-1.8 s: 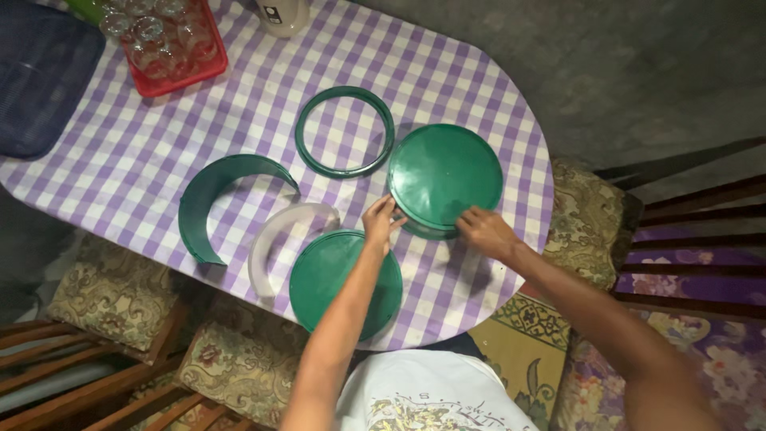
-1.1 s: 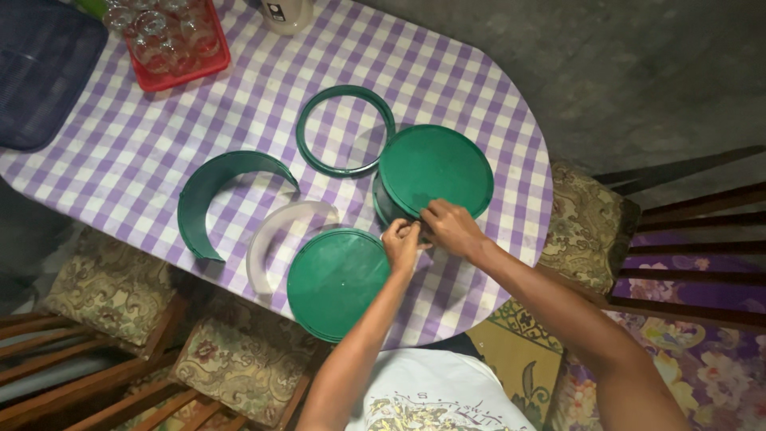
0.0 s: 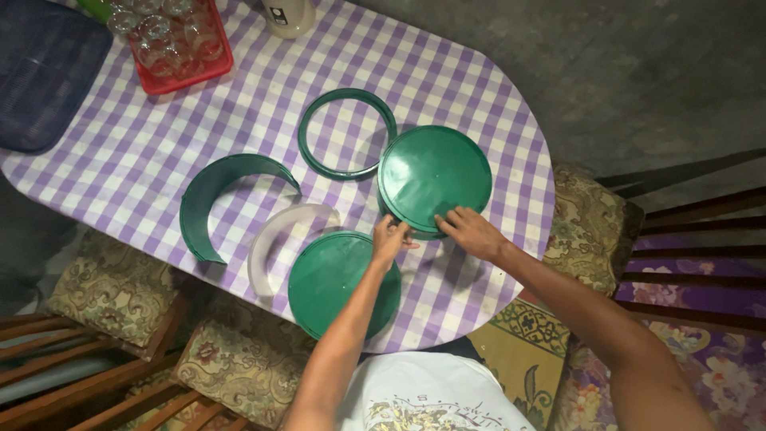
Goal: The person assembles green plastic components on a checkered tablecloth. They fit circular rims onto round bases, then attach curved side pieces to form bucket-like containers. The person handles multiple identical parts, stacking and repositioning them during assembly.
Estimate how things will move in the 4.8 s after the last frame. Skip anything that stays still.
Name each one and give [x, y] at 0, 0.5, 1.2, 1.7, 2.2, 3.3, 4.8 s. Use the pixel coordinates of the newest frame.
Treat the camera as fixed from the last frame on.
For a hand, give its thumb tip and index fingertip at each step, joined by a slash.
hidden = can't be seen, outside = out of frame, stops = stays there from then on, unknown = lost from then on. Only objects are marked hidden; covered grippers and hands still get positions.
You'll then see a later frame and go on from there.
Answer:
round green plastic lid: [436, 178] [443, 186] [441, 183] [441, 180] [439, 177] [451, 186] [395, 213]
round green plastic container: [426, 235] [424, 241] [410, 232] [434, 238] [429, 234] [423, 240] [454, 183]
left hand: [408, 224]/[406, 224] [397, 211]/[393, 212] [422, 235]/[391, 215] [415, 228]/[386, 203] [413, 222]/[384, 195] [412, 230]/[394, 209] [318, 230]/[327, 213]
right hand: [457, 233]/[438, 216] [461, 236]/[448, 223] [436, 246]/[432, 227] [467, 234]/[451, 219] [471, 223]/[462, 213] [442, 237]/[437, 226] [448, 198]/[457, 190]

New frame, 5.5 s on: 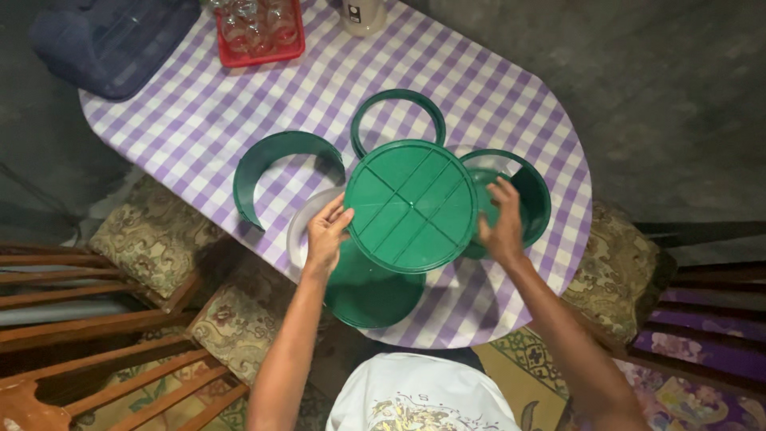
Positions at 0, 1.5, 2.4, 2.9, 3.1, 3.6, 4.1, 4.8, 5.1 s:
round green plastic lid: [412, 206] [366, 281] [368, 271] stops
round green plastic container: [509, 201] [509, 201] [509, 201] [509, 201] [509, 201] [489, 200] [478, 198] [494, 201] [491, 201]
translucent curved plastic panel: [491, 162] [491, 162] [491, 162] [491, 162] [491, 162] [449, 172] [430, 217] [445, 229] [444, 227]
left hand: [351, 212]/[347, 193] [304, 281]/[305, 266] [319, 269]/[313, 258] [317, 265]/[308, 254] [339, 255]/[336, 240] [408, 233]/[406, 222] [419, 219]/[409, 200] [467, 236]/[447, 222] [436, 231]/[432, 222]
right hand: [484, 214]/[492, 190] [418, 253]/[416, 242] [411, 248]/[414, 237] [422, 253]/[423, 238] [449, 226]/[455, 214] [441, 221]/[445, 206] [493, 255]/[483, 243] [485, 249]/[481, 213] [457, 241]/[455, 226]

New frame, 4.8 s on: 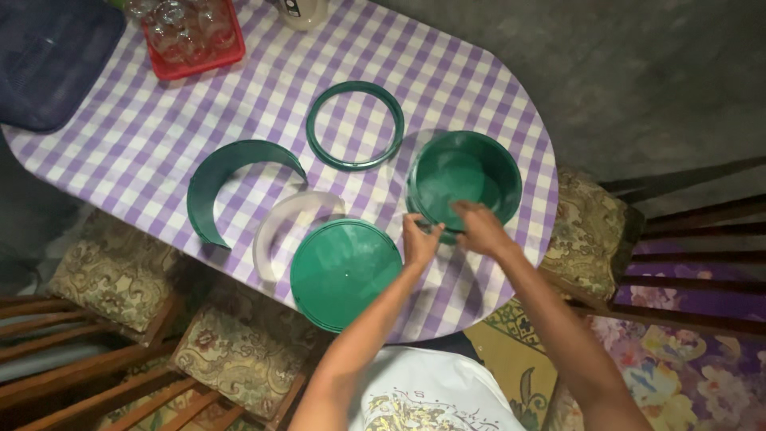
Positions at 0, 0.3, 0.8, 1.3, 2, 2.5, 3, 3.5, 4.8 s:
round green plastic container: [464, 184] [462, 185] [466, 188] [469, 188] [460, 182] [464, 184] [469, 190] [472, 191] [493, 211]
translucent curved plastic panel: [421, 219] [420, 216] [441, 223] [464, 220] [471, 225] [463, 220] [449, 219] [442, 217] [462, 237]
left hand: [443, 225]/[420, 214] [411, 224]/[406, 216] [418, 211]/[412, 195] [434, 197]/[435, 198] [456, 224]/[459, 215] [438, 205]/[441, 195] [419, 193]/[425, 187] [412, 185]/[414, 181] [433, 202]/[434, 198]
right hand: [462, 236]/[451, 201] [433, 233]/[428, 218] [459, 232]/[452, 218] [469, 208]/[469, 200] [448, 199]/[452, 195] [455, 197]/[457, 189] [463, 209]/[463, 199] [467, 226]/[475, 219] [467, 211]/[482, 222]

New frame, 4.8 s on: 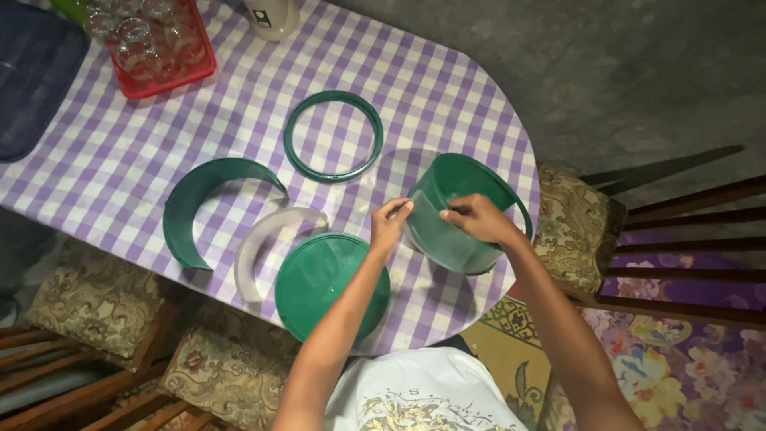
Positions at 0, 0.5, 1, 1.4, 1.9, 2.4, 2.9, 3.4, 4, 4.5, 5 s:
round green plastic container: [467, 212] [459, 214] [448, 219] [450, 207] [442, 193] stops
translucent curved plastic panel: [440, 238] [427, 242] [404, 257] [376, 249] [346, 264] [319, 303] [258, 277] [255, 246] [258, 234] stops
left hand: [410, 205]/[411, 202] [401, 196]/[403, 192] [379, 187]/[382, 183] [348, 189]/[355, 184] [308, 200]/[313, 194] [301, 227]/[312, 218] [231, 275]/[248, 257] [255, 302]/[243, 286] [243, 290]/[234, 280] [239, 287]/[231, 280] [250, 292]/[231, 277]
right hand: [441, 214]/[457, 223] [459, 247]/[455, 242] [474, 271]/[465, 259] [460, 260]/[457, 245] [459, 247]/[438, 224] [306, 248]/[290, 237] [298, 226]/[296, 222] [308, 211]/[309, 207] [309, 216]/[314, 206] [309, 222]/[311, 204] [314, 216]/[310, 206]

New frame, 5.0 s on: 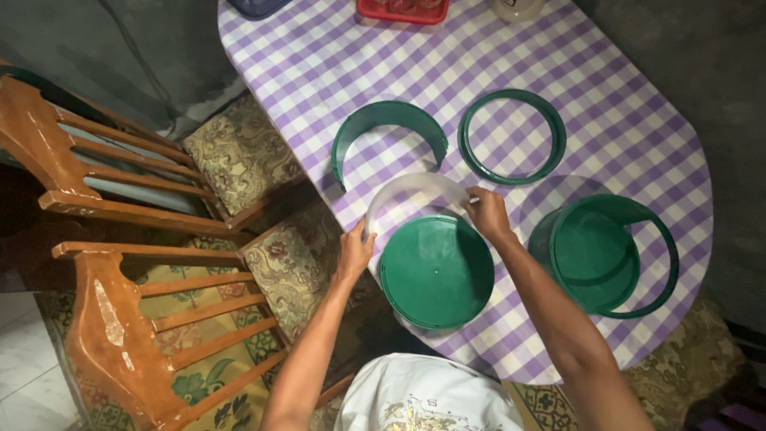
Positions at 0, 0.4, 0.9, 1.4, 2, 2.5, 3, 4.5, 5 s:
left hand: [375, 233]/[367, 210] [377, 237]/[362, 213] [419, 229]/[416, 211] [508, 284]/[517, 266] [518, 276]/[518, 239] [546, 263]/[535, 220] [541, 256]/[530, 226] [557, 305]/[530, 250] [557, 297]/[539, 233]
right hand: [464, 203]/[465, 193] [460, 205]/[464, 190] [558, 259]/[571, 243] [552, 293]/[564, 292] [535, 262]/[543, 252] [544, 256]/[546, 260] [536, 258]/[539, 256] [547, 255]/[555, 249] [548, 259]/[548, 262]

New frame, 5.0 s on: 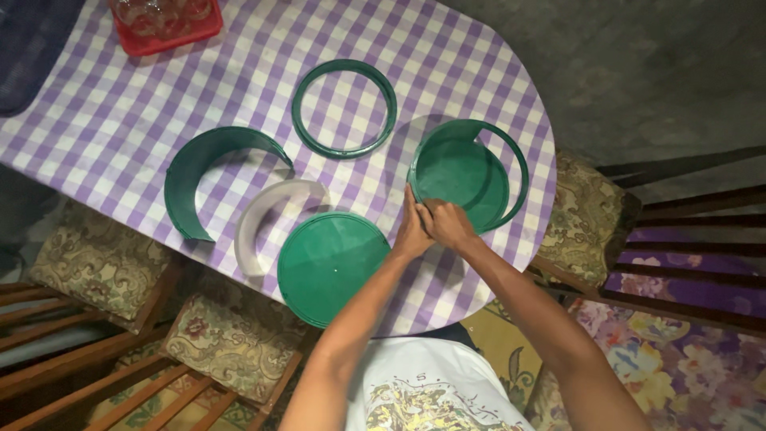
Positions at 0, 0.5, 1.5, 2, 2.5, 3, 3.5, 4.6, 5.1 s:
left hand: [448, 233]/[404, 186] [453, 231]/[412, 188] [454, 233]/[413, 190] [417, 222]/[394, 191] [434, 226]/[398, 170] [424, 204]/[397, 174] [420, 201]/[394, 176] [442, 230]/[400, 181] [443, 216]/[404, 182]
right hand: [419, 207]/[424, 208] [420, 207]/[430, 212] [417, 204]/[433, 210] [416, 190]/[421, 184] [425, 220]/[425, 203] [417, 208]/[421, 201] [415, 209]/[426, 204] [419, 208]/[426, 211] [423, 208]/[435, 216]

